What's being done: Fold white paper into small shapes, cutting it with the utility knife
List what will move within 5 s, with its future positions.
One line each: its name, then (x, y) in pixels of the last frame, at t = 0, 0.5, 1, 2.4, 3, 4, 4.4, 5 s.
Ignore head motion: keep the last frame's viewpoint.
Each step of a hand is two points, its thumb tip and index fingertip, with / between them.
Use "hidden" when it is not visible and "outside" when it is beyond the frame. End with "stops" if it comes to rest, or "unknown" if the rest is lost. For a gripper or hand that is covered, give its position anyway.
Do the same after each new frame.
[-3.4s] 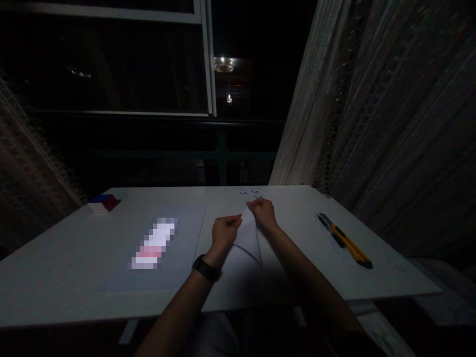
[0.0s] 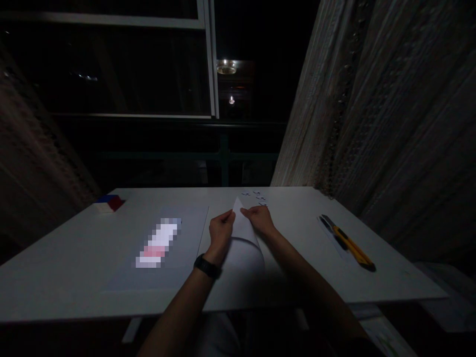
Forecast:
white paper sheet: (244, 238) (244, 237) (247, 238) (256, 246) (252, 245) stops
left hand: (234, 214)/(233, 211) (233, 214)/(231, 212) (236, 212)/(234, 217) (233, 205)/(241, 213) (243, 210)/(249, 215) (242, 211)/(253, 213) (243, 212)/(255, 212) (243, 212)/(250, 216)
right hand: (241, 209)/(244, 219) (241, 213)/(245, 221) (240, 217)/(248, 226) (250, 224)/(257, 234) (248, 222)/(256, 233) (251, 225)/(254, 232) (251, 223)/(254, 230) (252, 227)/(261, 239)

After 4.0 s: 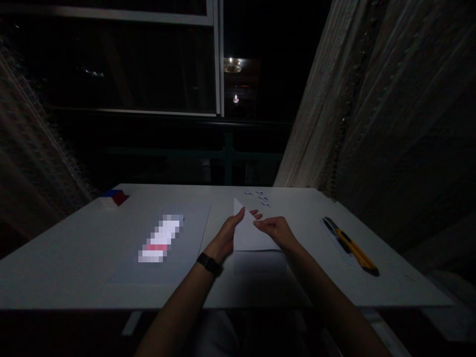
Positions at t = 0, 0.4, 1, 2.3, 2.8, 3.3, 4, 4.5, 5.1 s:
left hand: (245, 210)/(256, 212) (247, 211)/(258, 212) (246, 211)/(253, 215) (243, 209)/(248, 214) (248, 213)/(253, 218) (247, 215)/(248, 218) (254, 220)/(253, 224) (257, 232)/(255, 231) (261, 268)/(261, 263)
right hand: (254, 224)/(256, 231) (254, 223)/(256, 230) (255, 226)/(264, 238) (292, 230)/(289, 238) (255, 227)/(255, 230) (269, 242)/(269, 247) (263, 238)/(264, 239) (267, 228)/(272, 241) (270, 251)/(271, 254)

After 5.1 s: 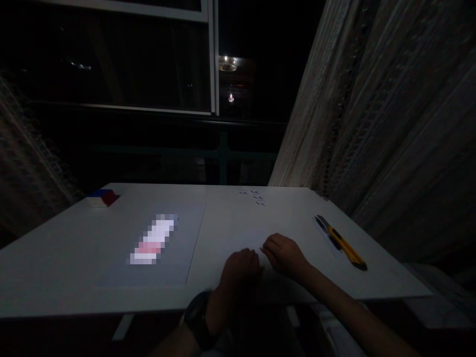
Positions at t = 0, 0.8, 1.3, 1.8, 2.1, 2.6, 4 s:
white paper sheet: (244, 248) (249, 252) (251, 248) (250, 251) (250, 253) (251, 253) (250, 259)
left hand: (256, 268)/(255, 263) (264, 293)/(266, 268) (265, 290)/(267, 263) (263, 248)/(264, 233) (265, 252)/(266, 236) (265, 251)/(263, 234) (262, 248)/(263, 233)
right hand: (264, 251)/(265, 253) (271, 226)/(269, 227) (271, 218)/(272, 219) (266, 229)/(269, 230) (266, 225)/(268, 227) (266, 219)/(268, 221) (269, 285)/(269, 284)

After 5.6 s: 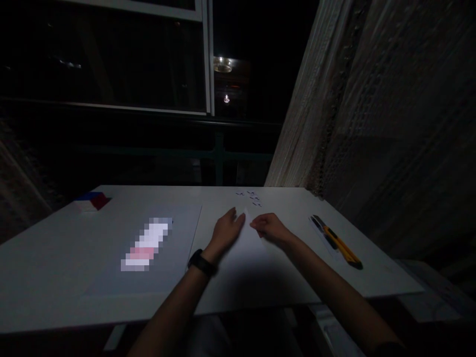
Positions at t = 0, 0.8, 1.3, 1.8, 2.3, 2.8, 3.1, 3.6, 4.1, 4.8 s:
white paper sheet: (245, 252) (253, 246) (266, 251) (265, 259) (263, 260) (260, 224) (254, 221) (249, 220) (251, 226) (253, 232)
left hand: (244, 215)/(237, 209) (231, 212)/(228, 220) (235, 231)/(234, 237) (242, 237)/(242, 242) (245, 256)/(241, 256) (243, 225)/(240, 230) (241, 222)/(240, 228) (235, 213)/(232, 217) (241, 226)/(241, 226) (239, 228)/(240, 225)
right hand: (249, 225)/(253, 228) (255, 231)/(254, 231) (266, 232)/(264, 233) (263, 242)/(261, 242) (270, 244)/(266, 244) (288, 201)/(273, 203) (266, 214)/(265, 205) (261, 210)/(260, 203) (259, 224)/(255, 216) (259, 230)/(251, 216)

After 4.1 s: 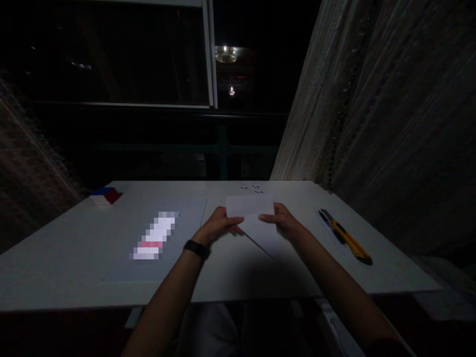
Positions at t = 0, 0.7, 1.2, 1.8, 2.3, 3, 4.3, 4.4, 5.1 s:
white paper sheet: (254, 220) (256, 226) (258, 230) (257, 227) (247, 215) (245, 210) (245, 212) (245, 212) (245, 222)
left hand: (244, 220)/(244, 220) (242, 222)/(244, 219) (240, 220)/(244, 217) (237, 219)/(239, 219) (234, 201)/(241, 206) (245, 209)/(244, 210) (245, 211)/(244, 210) (245, 211)/(244, 212) (250, 218)/(241, 222)
right hand: (262, 218)/(258, 210) (262, 224)/(254, 211) (263, 223)/(256, 213) (269, 222)/(260, 212) (262, 214)/(253, 203) (250, 205)/(244, 191) (248, 201)/(250, 203) (248, 201)/(250, 202) (250, 194)/(254, 204)

